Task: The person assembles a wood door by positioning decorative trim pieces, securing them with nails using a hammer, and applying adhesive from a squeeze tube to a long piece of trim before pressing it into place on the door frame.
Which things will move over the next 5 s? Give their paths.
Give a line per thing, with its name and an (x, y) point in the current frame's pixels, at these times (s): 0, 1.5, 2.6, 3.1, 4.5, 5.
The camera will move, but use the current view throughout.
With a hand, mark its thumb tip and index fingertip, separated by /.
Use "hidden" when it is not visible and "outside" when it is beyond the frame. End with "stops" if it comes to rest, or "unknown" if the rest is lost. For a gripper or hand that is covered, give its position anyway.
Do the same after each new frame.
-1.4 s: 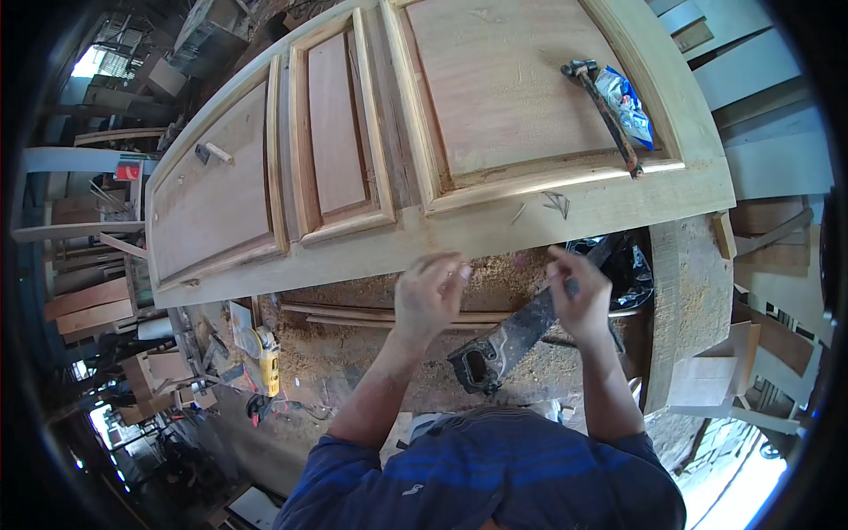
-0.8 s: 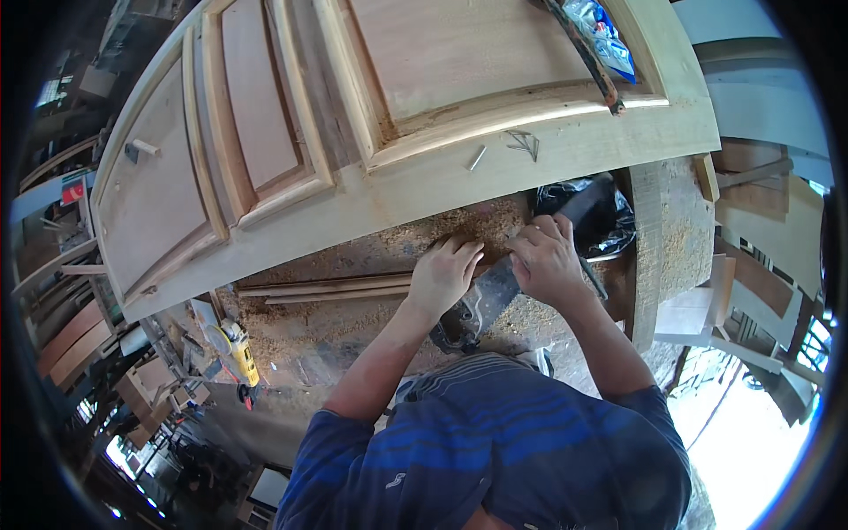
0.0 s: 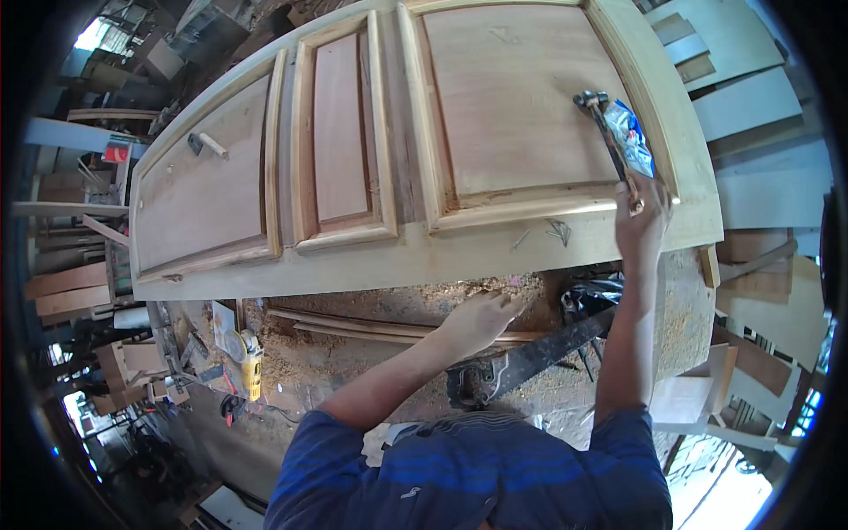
ball-peen hammer: (611, 146) (528, 153) (466, 194) (465, 200) (508, 184) (425, 137)
left hand: (510, 323)/(512, 311) (424, 181)/(423, 174) (431, 186)/(417, 154) (432, 189)/(419, 158) (438, 246)/(421, 176) unknown
right hand: (618, 187)/(625, 177) (539, 203)/(529, 197) (503, 240)/(497, 194) (509, 241)/(493, 202) (528, 235)/(539, 198) (462, 139)/(452, 133)

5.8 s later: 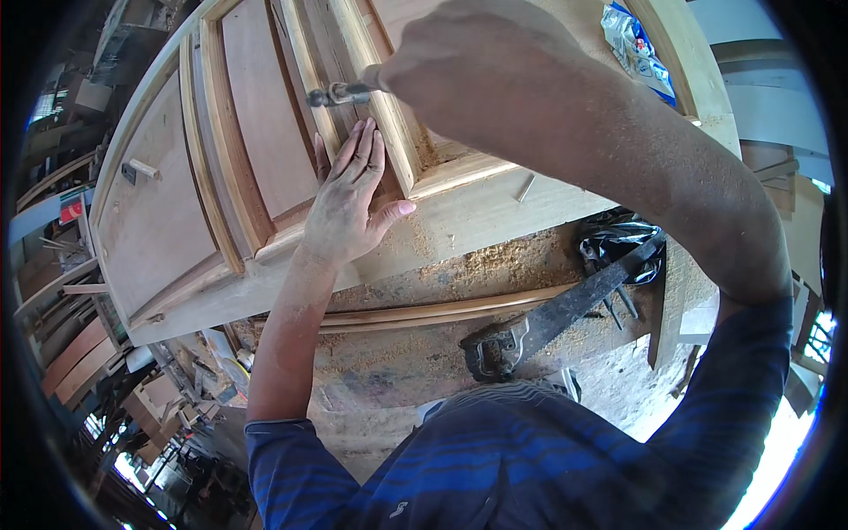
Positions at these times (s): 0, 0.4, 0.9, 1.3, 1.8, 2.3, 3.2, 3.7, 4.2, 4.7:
ball-peen hammer: (360, 90) (344, 94) (451, 163) (447, 155) (460, 145) (449, 157) (500, 118) (495, 109) (469, 89) (487, 115)
left hand: (415, 211)/(374, 136) (410, 208)/(369, 134) (418, 204)/(377, 129) (418, 203)/(378, 124) (419, 204)/(377, 125) (427, 228)/(380, 127) (429, 225)/(378, 124) (431, 220)/(382, 125) (426, 217)/(377, 125) (429, 203)/(393, 138)
right hand: (421, 92)/(419, 82) (439, 103)/(386, 66) (500, 220)/(480, 176) (497, 212)/(474, 168) (507, 212)/(494, 167) (501, 213)/(474, 171) (527, 163)/(518, 122) (536, 144)/(522, 110) (519, 122)/(499, 88) (478, 244)/(480, 205)

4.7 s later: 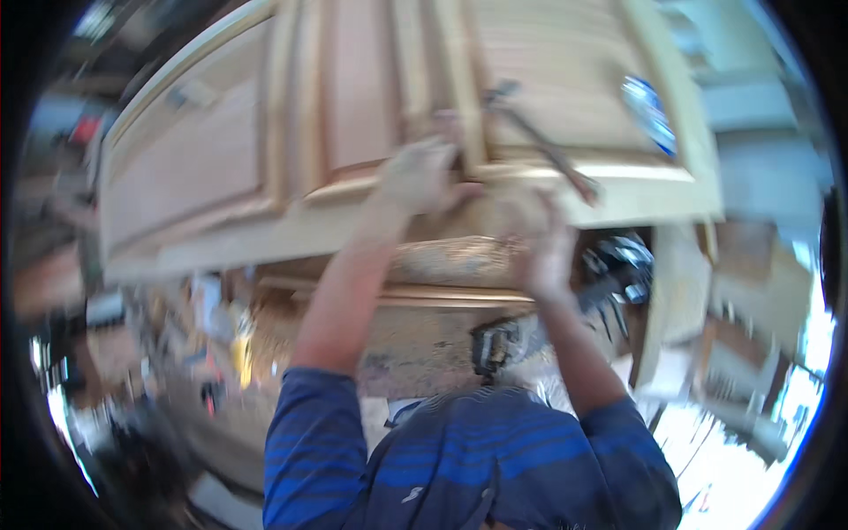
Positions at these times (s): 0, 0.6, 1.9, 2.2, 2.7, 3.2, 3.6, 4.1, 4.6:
black metal pincers: (612, 318) (612, 318) (707, 255) (545, 93) (509, 89) (499, 105) (530, 145) (495, 94) (482, 118)
hand saw: (533, 331) (541, 320) (546, 311) stops
left hand: (476, 192)/(459, 135) (456, 169)/(443, 119) (475, 177)/(457, 125) (476, 179)/(458, 127) (481, 182)/(462, 129) (478, 179)/(459, 121) (484, 181)/(466, 118) stops
right hand: (507, 236)/(518, 200) (572, 287)/(589, 262) (767, 313)/(741, 251) (646, 85)/(571, 62) (598, 62)/(523, 60) (602, 61)/(533, 91) (656, 143)/(568, 112) (567, 44)/(504, 43) (483, 118)/(493, 95)

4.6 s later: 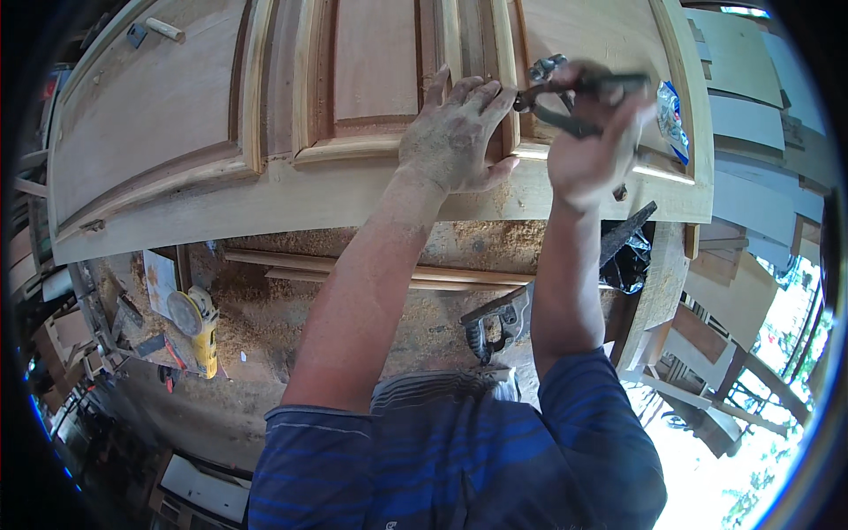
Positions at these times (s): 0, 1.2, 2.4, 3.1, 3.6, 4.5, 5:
ball-peen hammer: (567, 103) (584, 101) (590, 95) (455, 195) (471, 189) (543, 144) (587, 150)
black metal pincers: (572, 102) (613, 101) stops
right hand: (592, 108)/(576, 76) (601, 119)/(610, 107) (617, 123)/(608, 105) (498, 271)/(520, 204) (496, 256)/(509, 205) (592, 204)/(557, 154) (580, 217)/(600, 174)

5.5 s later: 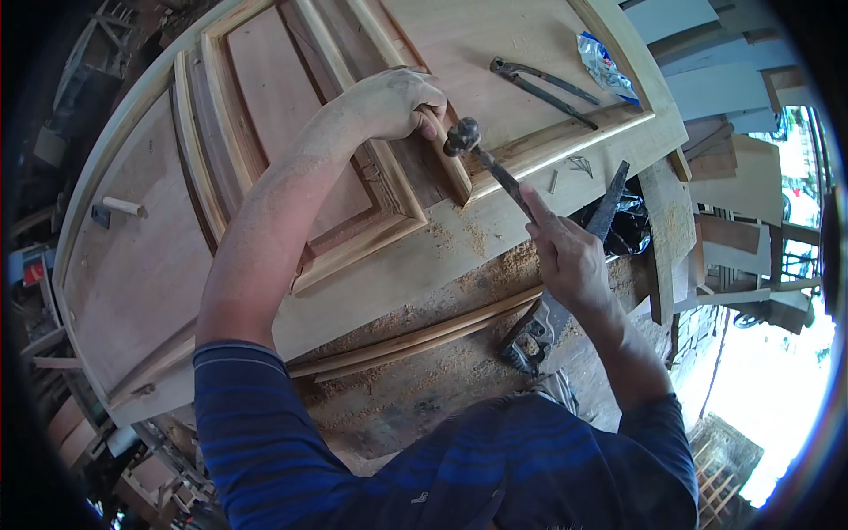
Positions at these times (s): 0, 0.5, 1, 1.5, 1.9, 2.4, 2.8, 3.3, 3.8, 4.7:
ball-peen hammer: (504, 179) (560, 158) (502, 180) (542, 240) (600, 333) (617, 290) (639, 215) (640, 215) (651, 249) (653, 273)
left hand: (427, 124)/(427, 114) (433, 126)/(436, 113) (427, 126)/(426, 116) (425, 143)/(432, 138) (412, 133)/(420, 127) (530, 177)/(522, 172) (521, 181)/(515, 182) (518, 173)/(513, 173) (536, 171)/(536, 166) (568, 225)/(575, 214)
right hand: (538, 231)/(530, 185) (542, 229)/(549, 184) (522, 237)/(528, 194) (547, 291)/(563, 257) (589, 372)/(605, 349) (617, 323)/(627, 298) (640, 245)/(647, 217) (645, 244)/(647, 217) (648, 281)/(650, 257) (647, 307)/(654, 278)

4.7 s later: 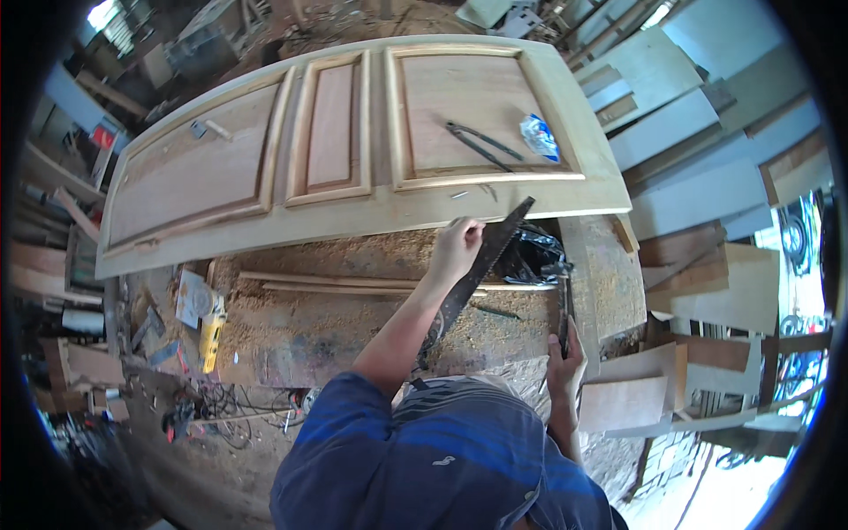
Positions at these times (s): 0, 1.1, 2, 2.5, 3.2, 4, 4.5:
ball-peen hammer: (564, 307) (650, 322) (688, 234) (661, 157) (603, 77) (514, 76) (512, 69)
black metal pincers: (482, 143) (482, 143) (482, 143) (482, 143) (482, 143) (465, 137) (546, 56)
small nail: (482, 225) (605, 311) (659, 250) hidden hidden hidden hidden
left hand: (477, 234)/(481, 224) (609, 315)/(607, 313) (660, 255)/(655, 251) (634, 194)/(630, 196) (514, 137)/(510, 145) (475, 151)/(477, 155) (548, 65)/(553, 68)
right hand: (554, 339)/(568, 316) (652, 350)/(652, 327) (694, 256)/(689, 242) (676, 178)/(664, 168) (623, 89)/(609, 84) (534, 78)/(526, 82) (561, 59)/(538, 59)

